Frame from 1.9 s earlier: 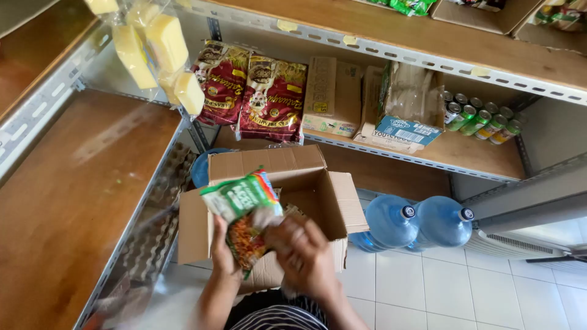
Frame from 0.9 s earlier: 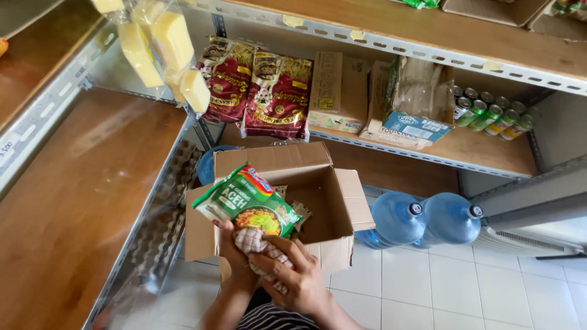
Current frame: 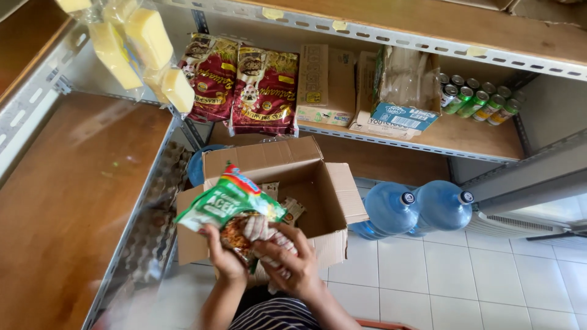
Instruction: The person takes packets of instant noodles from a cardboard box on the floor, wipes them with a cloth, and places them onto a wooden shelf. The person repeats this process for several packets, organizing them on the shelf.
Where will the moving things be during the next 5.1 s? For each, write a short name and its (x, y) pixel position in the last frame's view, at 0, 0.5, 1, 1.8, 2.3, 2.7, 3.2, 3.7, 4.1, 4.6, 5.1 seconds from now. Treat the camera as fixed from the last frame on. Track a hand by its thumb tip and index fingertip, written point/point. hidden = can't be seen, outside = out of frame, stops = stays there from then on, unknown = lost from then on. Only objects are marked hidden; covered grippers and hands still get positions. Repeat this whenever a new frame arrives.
red and white checkered cloth: (271, 240) (292, 258) (271, 229) (278, 213) (257, 237) (239, 257) (202, 278) (211, 316) (137, 317) (176, 275) (208, 256)
green instant noodle packet: (231, 213) (234, 220) (272, 205) (261, 221) (233, 210) (218, 213) (156, 268) (134, 286) (68, 323) outside outside
left hand: (206, 226)/(220, 205) (199, 229)/(215, 207) (235, 204)/(270, 198) (238, 224)/(253, 215) (198, 216)/(230, 203) (190, 230)/(220, 209) (133, 295)/(119, 251) (122, 324)/(104, 291) outside outside outside
right hand: (269, 255)/(265, 240) (285, 223)/(281, 214) (274, 241)/(271, 231) (279, 239)/(273, 222) (258, 256)/(250, 239) (239, 269)/(234, 255) (195, 301)/(188, 259) (186, 294)/(174, 268) (147, 327)/(121, 329) (183, 289)/(166, 275) (211, 270)/(201, 256)

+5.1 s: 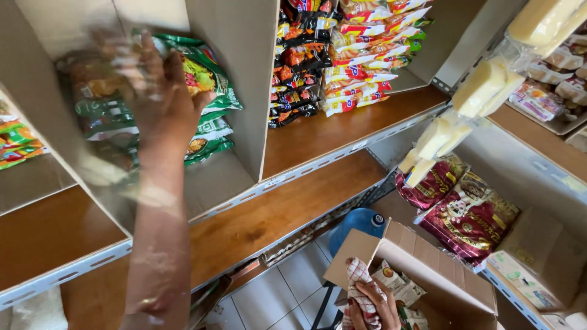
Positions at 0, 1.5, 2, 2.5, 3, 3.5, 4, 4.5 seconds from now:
red and white checkered cloth: (363, 289) outside outside outside outside (419, 274) (394, 284) (358, 281)
green instant noodle packet: hidden (374, 304) (374, 304) (369, 308) (420, 271) (402, 271) (377, 279) (336, 286)
left hand: (214, 97)/(173, 49) (366, 316)/(371, 310) (337, 309)/(344, 297) (336, 318)/(342, 308) (373, 286)/(375, 266) (374, 282)/(372, 260) (349, 280)/(359, 259) (313, 283)/(326, 260)
right hand: (355, 301)/(361, 284) outside outside outside outside/(475, 322) (410, 291)/(424, 265) (392, 294)/(399, 266) (354, 302)/(357, 270)

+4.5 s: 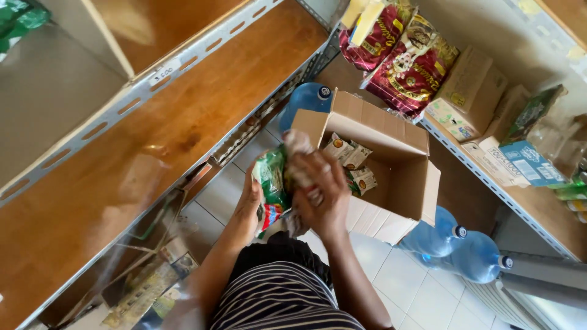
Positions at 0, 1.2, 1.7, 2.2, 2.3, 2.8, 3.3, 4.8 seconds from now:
red and white checkered cloth: (303, 170) (286, 203) (286, 190) (337, 198) (336, 199) (335, 195) (284, 229) (291, 192)
green instant noodle packet: (272, 185) (272, 178) (274, 194) (280, 228) (278, 230) (278, 191) (241, 197) (262, 216)
left hand: (253, 183)/(267, 155) (248, 191)/(263, 171) (251, 194)/(264, 170) (270, 201)/(290, 191) (271, 204)/(290, 193) (235, 172)/(250, 161) (203, 174)/(257, 154) (242, 185)/(277, 176)
right hand: (301, 191)/(300, 159) (286, 224)/(286, 209) (274, 196)/(280, 186) (313, 209)/(313, 187) (317, 212)/(311, 194) (318, 199)/(320, 190) (280, 229)/(280, 203) (284, 201)/(282, 180)

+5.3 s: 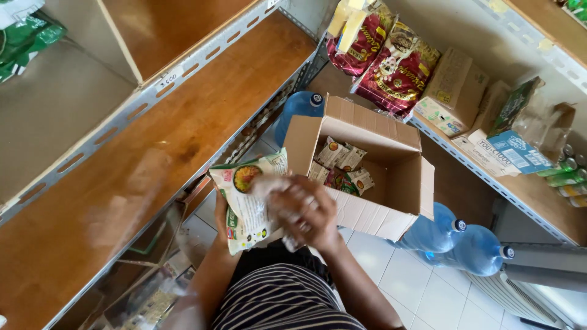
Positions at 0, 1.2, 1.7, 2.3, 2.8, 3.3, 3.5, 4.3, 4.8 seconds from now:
red and white checkered cloth: (280, 200) (305, 242) (316, 212) (287, 183) (298, 189) (285, 204) (285, 213) (279, 202) (270, 214)
green instant noodle packet: (251, 200) (242, 196) (279, 179) (274, 201) (263, 203) (225, 195) (225, 195) (267, 208) (260, 197)
left hand: (233, 180)/(267, 167) (206, 181)/(248, 154) (252, 178)/(246, 163) (261, 185)/(268, 154) (236, 191)/(273, 171) (180, 194)/(241, 155) (177, 200)/(246, 153) (237, 194)/(270, 178) (225, 189)/(257, 180)
right hand: (272, 215)/(270, 201) (295, 217)/(292, 194) (302, 206)/(309, 195) (291, 202)/(288, 185) (292, 198)/(292, 180) (285, 214)/(288, 194) (275, 226)/(282, 203) (283, 224)/(276, 208) (274, 236)/(266, 222)

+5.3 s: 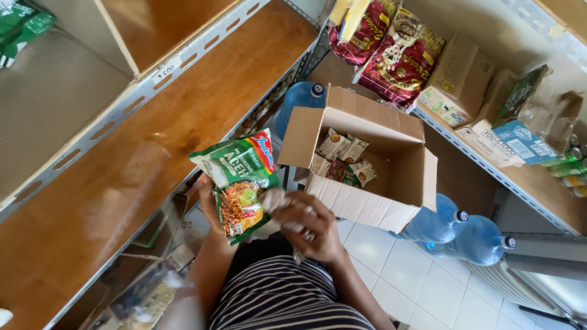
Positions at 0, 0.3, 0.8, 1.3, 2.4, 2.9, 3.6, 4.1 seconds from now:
red and white checkered cloth: (283, 209) (307, 244) (297, 211) (300, 174) (298, 218) (298, 188) (304, 184) (297, 180)
green instant noodle packet: (240, 185) (261, 196) (271, 174) (263, 183) (262, 162) outside outside outside
left hand: (202, 176)/(240, 167) (235, 173)/(266, 155) (268, 178)/(256, 146) (240, 183)/(261, 166) (252, 187)/(218, 143) outside outside unknown
right hand: (286, 230)/(281, 215) (289, 222)/(283, 199) (277, 221)/(289, 194) (304, 182)/(304, 163) (302, 181)/(296, 170) (315, 175)/(297, 161) (322, 176)/(306, 166) (312, 179)/(302, 166)

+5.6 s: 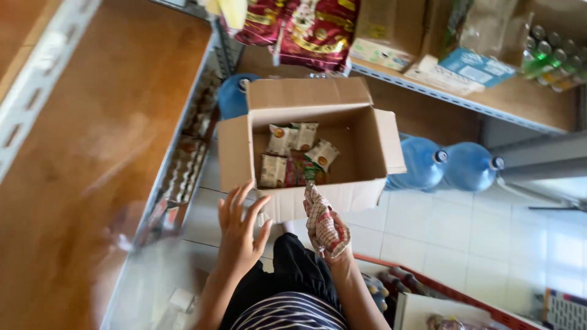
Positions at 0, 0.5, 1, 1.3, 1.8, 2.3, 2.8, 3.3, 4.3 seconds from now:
red and white checkered cloth: (325, 223) (372, 206) (392, 226) (381, 232) (360, 180) (346, 137) (357, 153) (380, 162) (400, 173)
green instant noodle packet: (322, 154) (322, 154) (322, 154) (316, 147) (350, 107) (418, 75) (441, 111) (541, 91) (461, 143)
left hand: (270, 221)/(266, 197) (303, 187)/(303, 178) (286, 167)/(281, 169) (286, 165)/(283, 168) (301, 152)/(304, 151) (297, 154)/(298, 152) (312, 153)/(312, 149) (308, 153)/(309, 148) (276, 147)/(279, 144)
right hand: (331, 211)/(316, 193) (380, 193)/(365, 176) (392, 213)/(384, 202) (390, 215)/(375, 209) (368, 173)/(368, 162) (347, 140)/(347, 120) (354, 170)/(356, 148) (364, 178)/(376, 167) (391, 166)/(389, 157)

